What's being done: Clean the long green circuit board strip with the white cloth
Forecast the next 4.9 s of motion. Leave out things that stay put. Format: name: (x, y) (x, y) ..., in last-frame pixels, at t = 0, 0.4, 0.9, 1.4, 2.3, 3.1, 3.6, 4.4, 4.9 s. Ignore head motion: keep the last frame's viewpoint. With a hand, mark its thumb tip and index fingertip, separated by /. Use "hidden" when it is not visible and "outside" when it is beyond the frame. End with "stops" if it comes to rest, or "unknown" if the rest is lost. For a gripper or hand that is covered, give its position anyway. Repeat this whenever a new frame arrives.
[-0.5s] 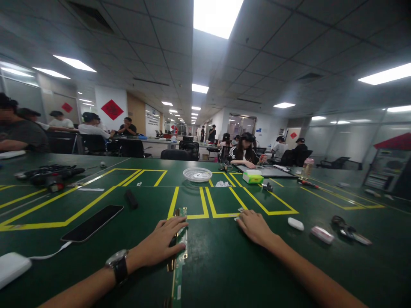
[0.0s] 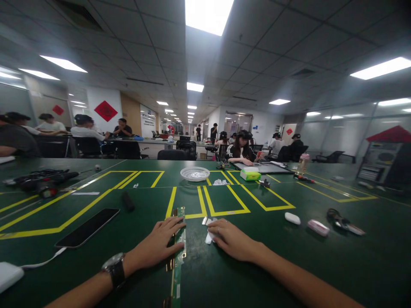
long green circuit board strip: (178, 255) (177, 259) (177, 259) (178, 262) (172, 260) (192, 226) (213, 210) stops
white cloth-like strip with blue tip: (211, 233) (206, 238) (197, 246) (197, 249) (200, 253) (230, 240) (238, 229) (238, 229) (238, 225)
left hand: (183, 244)/(187, 225) (182, 243)/(187, 223) (183, 244)/(187, 224) (184, 245)/(187, 224) (183, 250)/(189, 220) (174, 221)/(179, 208) (177, 226)/(182, 211) (180, 232)/(186, 217) (180, 230)/(187, 216)
right hand: (215, 239)/(206, 234) (210, 240)/(203, 230) (202, 249)/(192, 236) (202, 251)/(190, 237) (204, 253)/(188, 243) (213, 219)/(210, 217) (229, 209)/(228, 207) (228, 210)/(225, 204) (227, 205)/(225, 203)

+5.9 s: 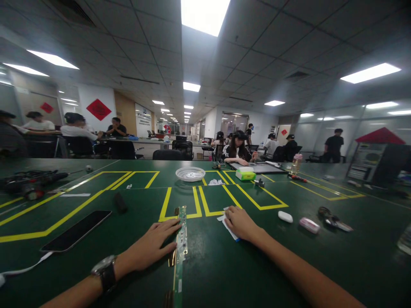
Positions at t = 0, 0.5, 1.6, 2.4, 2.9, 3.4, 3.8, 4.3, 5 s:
long green circuit board strip: (180, 255) (180, 264) (174, 264) (180, 252) (208, 210) (207, 209) (205, 226) (183, 260) (184, 264)
white cloth-like strip with blue tip: (229, 227) (197, 246) (200, 250) (212, 245) (234, 224) (236, 224) (236, 224) (236, 224) (210, 232)
left hand: (176, 242)/(184, 224) (177, 248)/(184, 224) (176, 253)/(188, 229) (174, 232)/(179, 209) (174, 230)/(180, 213) (174, 231)/(180, 214) (174, 228)/(179, 214) (178, 244)/(186, 224) (178, 246)/(185, 228)
right hand: (226, 218)/(225, 216) (200, 244)/(190, 238) (203, 245)/(189, 243) (198, 232)/(188, 229) (222, 208)/(221, 204) (224, 206)/(221, 201) (217, 212)/(211, 213) (192, 255)/(179, 251) (210, 233)/(205, 226)

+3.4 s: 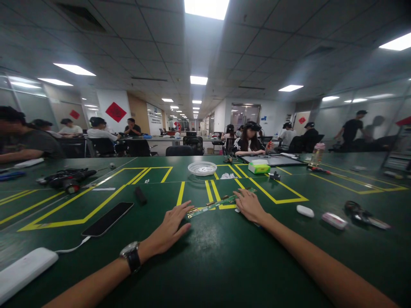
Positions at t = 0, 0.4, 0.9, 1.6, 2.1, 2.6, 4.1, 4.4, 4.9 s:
long green circuit board strip: (220, 203) (219, 219) (199, 250) (200, 254) (199, 252) (199, 253) (222, 205) stops
white cloth-like strip with blue tip: (249, 217) (249, 217) (249, 217) (223, 225) (214, 234) (213, 234) (255, 220) stops
left hand: (189, 223)/(194, 207) (188, 220)/(193, 207) (193, 235)/(199, 217) (194, 237)/(199, 220) (195, 239)/(201, 221) (194, 240)/(202, 221) (187, 219)/(192, 208) (189, 222)/(192, 208) (189, 222)/(193, 210)
right hand: (236, 200)/(234, 195) (230, 205)/(224, 206) (207, 246)/(195, 242) (224, 226)/(218, 219) (216, 233)/(207, 225) (215, 235)/(205, 225) (239, 200)/(238, 196) (236, 202)/(238, 195) (240, 199)/(235, 198)

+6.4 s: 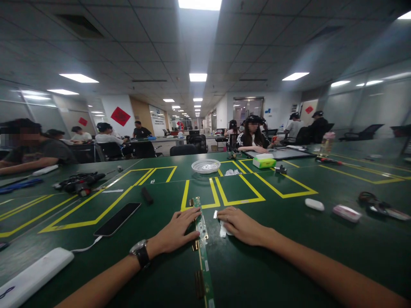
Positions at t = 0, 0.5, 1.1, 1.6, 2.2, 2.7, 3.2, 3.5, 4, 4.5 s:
long green circuit board strip: (203, 250) (203, 249) (197, 250) (197, 250) (226, 199) (227, 198) (220, 215) (203, 250) (203, 254) (203, 255)
white cloth-like strip with blue tip: (223, 228) (214, 233) (217, 239) (218, 240) (257, 211) (258, 215) (258, 215) (258, 215) (245, 210) (214, 236)
left hand: (199, 233)/(203, 214) (200, 233)/(203, 215) (198, 239)/(206, 219) (199, 232)/(202, 208) (195, 223)/(198, 213) (194, 224)/(198, 212) (190, 215)/(192, 204) (198, 231)/(202, 214) (199, 233)/(204, 214) (200, 236)/(204, 217)
right hand: (224, 224)/(213, 219) (217, 232)/(205, 223) (219, 237)/(204, 228) (210, 234)/(196, 229) (244, 194)/(241, 193) (242, 194)/(241, 190) (233, 202)/(228, 199) (209, 236)/(198, 231) (243, 207)/(240, 203) (219, 235)/(209, 227)

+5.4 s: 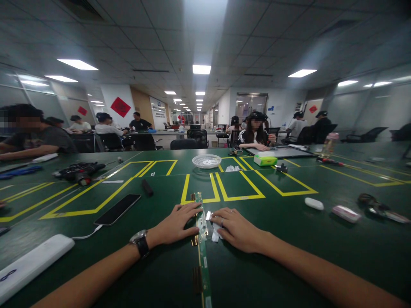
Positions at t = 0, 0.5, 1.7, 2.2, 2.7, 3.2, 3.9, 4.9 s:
long green circuit board strip: (202, 246) (202, 246) (195, 247) (195, 248) (194, 247) (198, 245) (233, 193) (229, 194)
white cloth-like strip with blue tip: (216, 231) (216, 231) (221, 235) (220, 233) (219, 236) (241, 246) (262, 211) (262, 212)
left hand: (200, 230)/(205, 210) (199, 230)/(205, 210) (199, 234)/(207, 212) (199, 233)/(208, 213) (199, 235)/(207, 212) (199, 225)/(204, 201) (197, 218)/(202, 200) (193, 210)/(198, 198)
right hand: (219, 231)/(208, 221) (219, 231)/(208, 221) (222, 228)/(206, 226) (220, 227)/(207, 221) (220, 228)/(206, 224) (218, 231)/(204, 228) (249, 195)/(247, 190) (244, 195)/(242, 194)

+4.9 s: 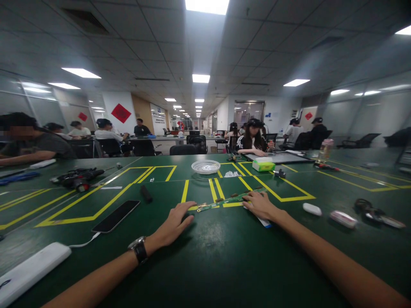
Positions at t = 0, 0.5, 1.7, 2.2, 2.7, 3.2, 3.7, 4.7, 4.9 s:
long green circuit board strip: (228, 199) (202, 251) (202, 255) (200, 256) (198, 257) (197, 255) (196, 256) (229, 201) (229, 201)
white cloth-like strip with blue tip: (262, 220) (262, 220) (220, 243) (219, 241) (221, 243) (220, 246) (231, 250) (259, 219) (259, 219)
left hand: (193, 216)/(198, 204) (199, 232)/(204, 214) (199, 235)/(205, 216) unknown
right hand: (243, 201)/(241, 200) (218, 252)/(202, 237) (221, 239)/(207, 234) (220, 236)/(210, 229) (219, 236)/(209, 230) (216, 242)/(208, 232) (217, 232)/(202, 228) (244, 202)/(244, 196) (244, 202)/(244, 195)

